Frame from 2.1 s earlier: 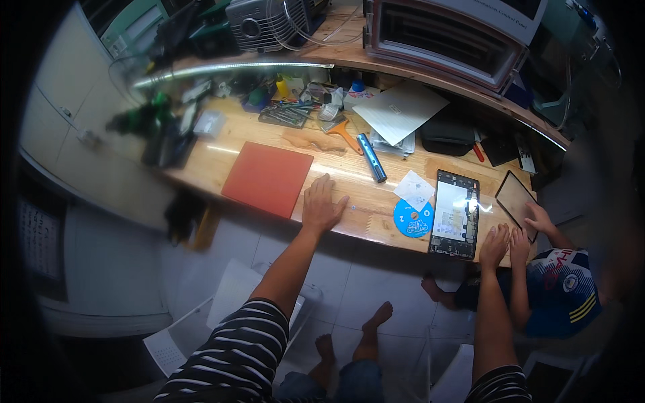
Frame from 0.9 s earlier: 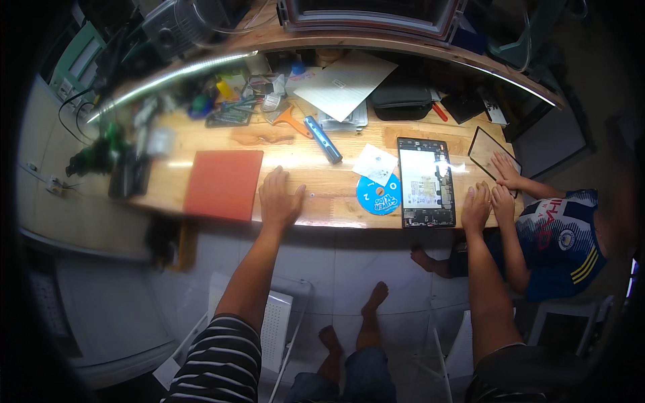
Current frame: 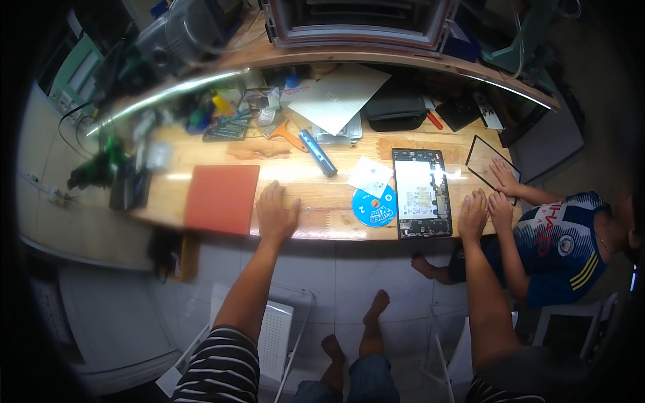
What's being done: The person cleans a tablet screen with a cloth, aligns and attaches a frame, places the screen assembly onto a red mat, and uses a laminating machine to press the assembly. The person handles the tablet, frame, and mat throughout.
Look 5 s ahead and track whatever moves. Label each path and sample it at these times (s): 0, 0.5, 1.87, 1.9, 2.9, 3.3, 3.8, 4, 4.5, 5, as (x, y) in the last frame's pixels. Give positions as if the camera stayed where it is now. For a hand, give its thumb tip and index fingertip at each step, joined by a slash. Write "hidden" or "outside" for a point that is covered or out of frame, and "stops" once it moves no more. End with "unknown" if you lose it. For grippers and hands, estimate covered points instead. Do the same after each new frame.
clear glass panel with black border: (492, 168) (492, 168) (490, 197) (492, 199) (312, 300) (317, 284) (312, 256) (307, 268) (325, 294) (306, 299)
left hand: (298, 201)/(283, 188) (289, 200)/(275, 185) (342, 232)/(328, 214) (354, 240)/(340, 221) (290, 316)/(292, 297) (278, 289)/(301, 281) (263, 254)/(299, 251) (268, 265)/(296, 261) (308, 297)/(311, 283) (290, 298)/(296, 283)
right hand: (467, 198)/(474, 192) (471, 189)/(478, 187) (525, 173)/(524, 170) (527, 176)/(526, 172) (440, 186)/(457, 194) (454, 190)/(450, 185) (352, 238)/(371, 240) (336, 256)/(362, 253) (347, 290)/(353, 288) (345, 300)/(345, 293)

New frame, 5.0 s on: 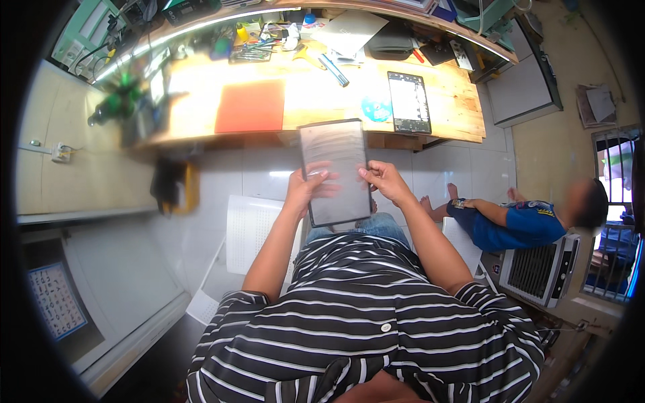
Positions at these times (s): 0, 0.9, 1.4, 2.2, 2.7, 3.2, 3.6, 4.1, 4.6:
clear glass panel with black border: (336, 172) (280, 194) (268, 217) (285, 203) (284, 214) (281, 204) (282, 209) (303, 207) (289, 214)
large white sheet with label: (349, 33) (349, 33) (354, 56) (299, 162) (288, 164) (296, 157) (299, 162) (315, 171) (288, 173)
small white wipe: (372, 89) (372, 89) (371, 93) (370, 99) (393, 87) (413, 109) (416, 111) (391, 124) (303, 39)
left hand: (325, 171)/(325, 163) (272, 201)/(267, 197) (255, 218)/(260, 199) (269, 208)/(273, 188) (259, 214)/(263, 202) (257, 204)/(259, 205) (256, 208)/(264, 199) (289, 220)/(286, 201) (279, 222)/(273, 204)
right hand: (362, 173)/(359, 172) (365, 70)/(368, 78) (358, 69)/(357, 65) (363, 99)/(371, 91) (390, 88)/(390, 83) (411, 102)/(410, 97) (420, 105)/(416, 101) (390, 117)/(384, 117) (302, 40)/(299, 36)

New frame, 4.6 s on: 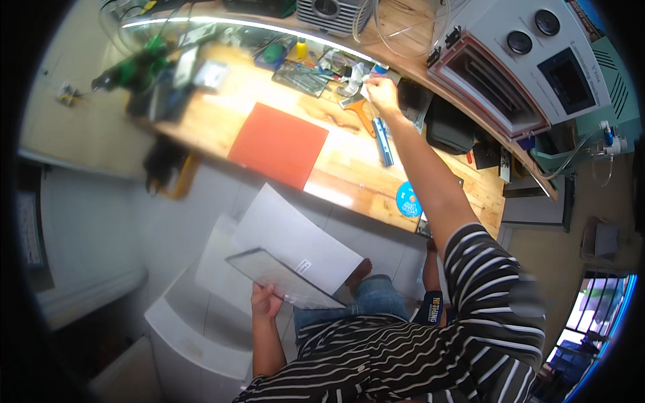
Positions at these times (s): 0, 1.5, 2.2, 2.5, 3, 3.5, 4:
clear glass panel with black border: (282, 280) (454, 302) (257, 235) (291, 231) (312, 230) (303, 192) (288, 160)
large white sheet with label: (297, 242) (459, 296) (261, 229) (293, 227) (316, 225) (306, 188) (289, 157)
left hand: (270, 286)/(268, 261) (447, 292)/(448, 289) (250, 233)/(249, 220) (282, 229)/(280, 218) (305, 225)/(306, 214) (296, 189)/(286, 174) (284, 158)/(269, 146)
right hand: (366, 88)/(364, 81) (485, 307)/(464, 306) (402, 277)/(400, 279) (409, 293)/(407, 293) (405, 295)/(403, 295) (417, 283)/(414, 283) (364, 183)/(361, 187)

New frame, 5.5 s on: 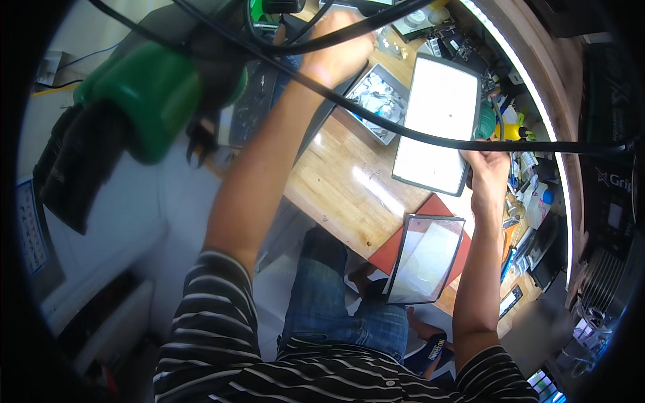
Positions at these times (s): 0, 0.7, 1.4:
white screen panel with dark border: (438, 125) (444, 281) (468, 331)
left hand: (370, 34)/(364, 33) (366, 259)/(357, 251) (413, 336)/(407, 327)
right hand: (463, 145)/(460, 152) (454, 296)/(452, 299) (467, 342)/(463, 340)

